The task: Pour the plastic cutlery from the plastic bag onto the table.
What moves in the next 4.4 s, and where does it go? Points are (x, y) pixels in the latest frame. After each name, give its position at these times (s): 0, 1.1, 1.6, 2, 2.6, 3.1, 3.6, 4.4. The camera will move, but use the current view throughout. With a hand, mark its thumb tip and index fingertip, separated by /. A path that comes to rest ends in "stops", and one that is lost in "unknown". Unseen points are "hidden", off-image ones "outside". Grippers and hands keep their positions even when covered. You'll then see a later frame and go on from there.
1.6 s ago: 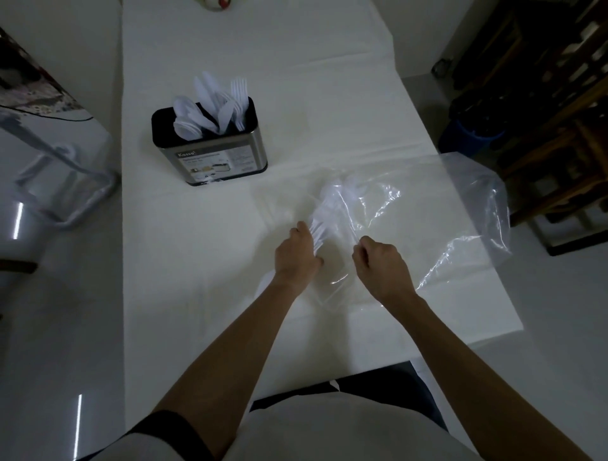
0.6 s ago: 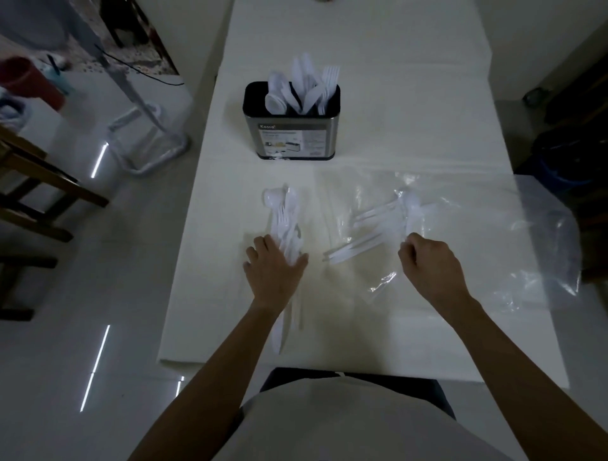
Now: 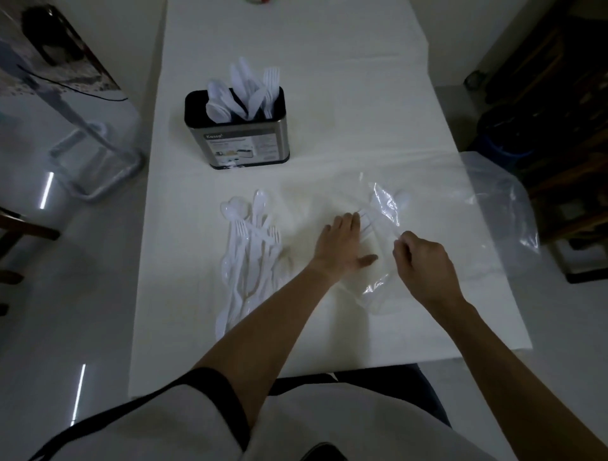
clear plastic bag: (432, 223) (433, 219) (432, 220) (416, 220) (439, 213) (438, 206) (423, 215) (423, 222)
small bunch of white plastic cutlery: (369, 223) (379, 221) (329, 236) (265, 242) hidden hidden hidden hidden
white plastic spoon: hidden hidden hidden (407, 203) (407, 203) (412, 205) (300, 226) hidden
left hand: (373, 255)/(353, 215) (364, 268)/(357, 251) (324, 248)/(321, 238) (268, 257)/(258, 244) (380, 240)/(370, 234) (381, 231)/(380, 232) (292, 259)/(288, 273) (336, 260)/(329, 264)
right hand: (400, 243)/(408, 258) (422, 236)/(428, 253) (408, 236)/(414, 251) (403, 230)/(407, 244) (408, 229)/(414, 245) (419, 226)/(423, 242) (393, 228)/(400, 243) (351, 225)/(359, 244)

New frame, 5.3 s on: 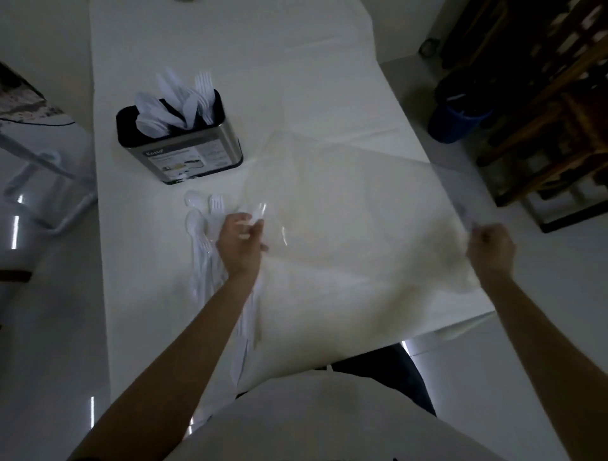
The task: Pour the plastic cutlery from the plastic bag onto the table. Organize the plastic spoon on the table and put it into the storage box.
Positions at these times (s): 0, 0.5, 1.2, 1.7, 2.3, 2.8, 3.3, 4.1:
clear plastic bag: (361, 209) (349, 206) (341, 199) (344, 149) (317, 88) (321, 91) stops
left hand: (259, 216)/(246, 215) (309, 248)/(306, 255) (324, 240)/(314, 216) (293, 168)/(281, 149) (286, 132)/(268, 136) (275, 179)/(262, 172) (195, 275)/(194, 268) (190, 277)/(192, 281)
right hand: (476, 230)/(470, 245) (384, 284)/(367, 296) (412, 246)/(442, 233) (407, 182)/(412, 183) (373, 111)/(387, 105) (364, 154)/(375, 145) (288, 260)/(289, 254) (268, 234)/(275, 244)

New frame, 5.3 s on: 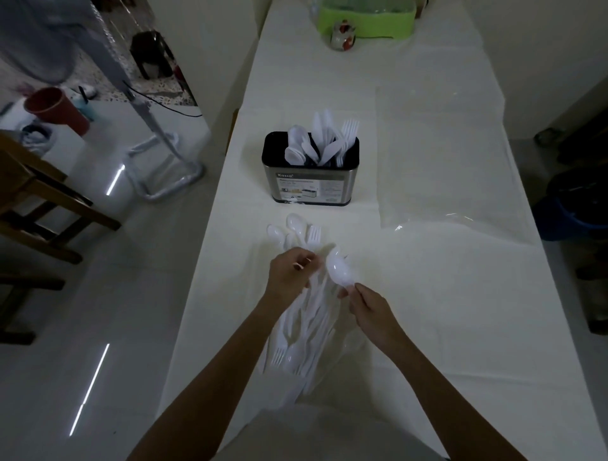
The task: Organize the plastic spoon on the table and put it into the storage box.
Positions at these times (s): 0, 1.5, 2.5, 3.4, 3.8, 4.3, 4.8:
stack of white plastic spoons: (344, 278) (380, 293) (383, 307) (378, 319) (382, 310) (379, 278) (353, 298)
white plastic spoon: hidden (331, 262) (331, 262) (331, 262) (332, 254) (345, 262) hidden
left hand: (317, 257)/(314, 264) (302, 222)/(289, 214) (363, 296)/(359, 298) (359, 295)/(359, 297) (339, 253)/(331, 248) (341, 236)/(339, 233) (346, 273)/(346, 252)
right hand: (351, 287)/(342, 302) (373, 301)/(367, 310) (384, 313)/(373, 325) (372, 316)/(358, 329) (373, 316)/(367, 325) (368, 282)/(357, 291) (341, 300)/(342, 312)

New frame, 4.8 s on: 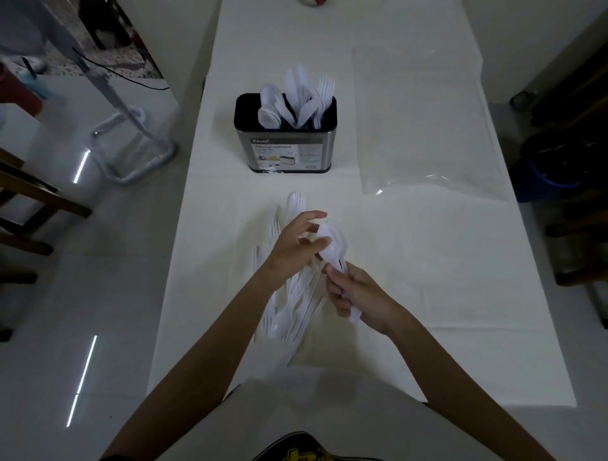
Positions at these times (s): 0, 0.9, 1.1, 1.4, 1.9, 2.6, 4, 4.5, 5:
stack of white plastic spoons: (337, 261) (331, 267) (338, 267) (342, 257) (339, 242) (326, 275) (316, 122) (285, 24) (273, 62)
white plastic spoon: (283, 318) (283, 318) (284, 313) (297, 286) (309, 272) hidden hidden hidden hidden
left hand: (330, 238)/(328, 217) (303, 292)/(292, 278) (292, 334)/(287, 306) (288, 303)/(289, 280) (298, 260)/(293, 283) (315, 247)/(307, 235) (230, 106)/(232, 102) (238, 112)/(245, 110) (238, 111)/(243, 106)
right hand: (326, 264)/(327, 276) (334, 287)/(328, 293) (339, 286)/(331, 292) (344, 277)/(336, 284) (349, 264)/(341, 266) (325, 287)/(325, 302) (307, 126)/(306, 140) (269, 31)/(277, 45) (263, 66)/(268, 70)

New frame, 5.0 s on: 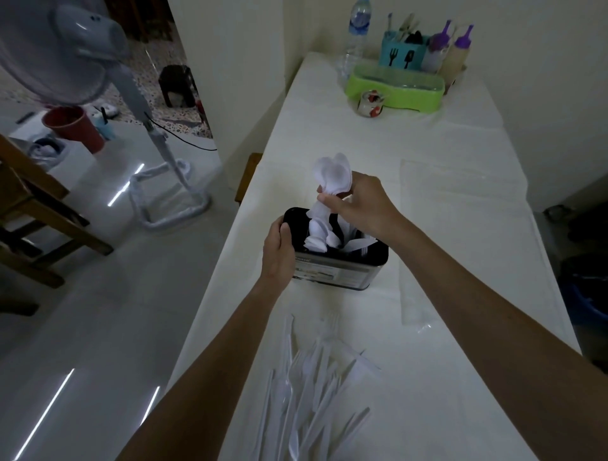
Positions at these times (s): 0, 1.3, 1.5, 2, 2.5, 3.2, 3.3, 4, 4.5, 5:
stack of white plastic spoons: (331, 188) (339, 189) (327, 192) (325, 216) (324, 222) stops
small stack of white plastic spoons: hidden hidden hidden hidden hidden hidden hidden (417, 394) (431, 381) (394, 446)
white plastic spoon: hidden hidden hidden hidden hidden hidden hidden (298, 362) (336, 337) (381, 429)
left hand: (284, 223)/(289, 215) (283, 224)/(288, 216) (284, 224)/(289, 216) (283, 223)/(289, 215) (284, 223)/(291, 219) (290, 403)/(271, 387) (289, 402)/(271, 389) (300, 365)/(287, 357) (341, 353)/(343, 354) (382, 422)/(382, 418)
right hand: (321, 193)/(324, 194) (324, 192)/(330, 197) (318, 197)/(325, 202) (319, 209)/(325, 198) (329, 216)/(331, 194) (350, 347)/(352, 335) (351, 345)/(355, 342) (435, 422)/(436, 427) (438, 404)/(425, 410) (391, 422)/(371, 451)

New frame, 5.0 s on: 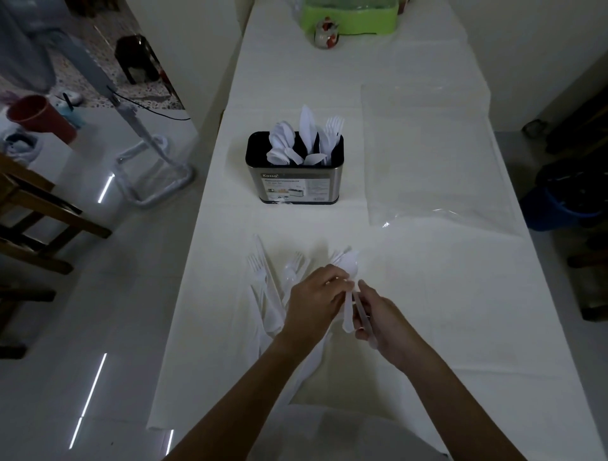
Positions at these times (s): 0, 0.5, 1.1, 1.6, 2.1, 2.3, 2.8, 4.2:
small stack of white plastic spoons: (359, 299) (355, 298) (359, 312) (362, 313) (363, 308) (361, 303) (350, 275) (359, 291)
white plastic spoon: (349, 290) (350, 288) (345, 307) hidden hidden hidden hidden hidden
white plastic spoon: hidden hidden hidden hidden hidden (286, 280) (310, 273) (329, 317)
left hand: (348, 284)/(349, 284) (334, 274)/(344, 261) (348, 282)/(347, 262) (273, 298)/(257, 289) (276, 282)/(268, 269) (295, 271)/(285, 267) (302, 236)/(298, 241) (312, 298)/(313, 294)
right hand: (356, 284)/(341, 305) (350, 318)/(345, 323) (347, 315)/(334, 321) (363, 323)/(357, 339) (365, 322)/(358, 335) (363, 317)/(356, 329) (352, 288)/(344, 302) (364, 307)/(357, 320)

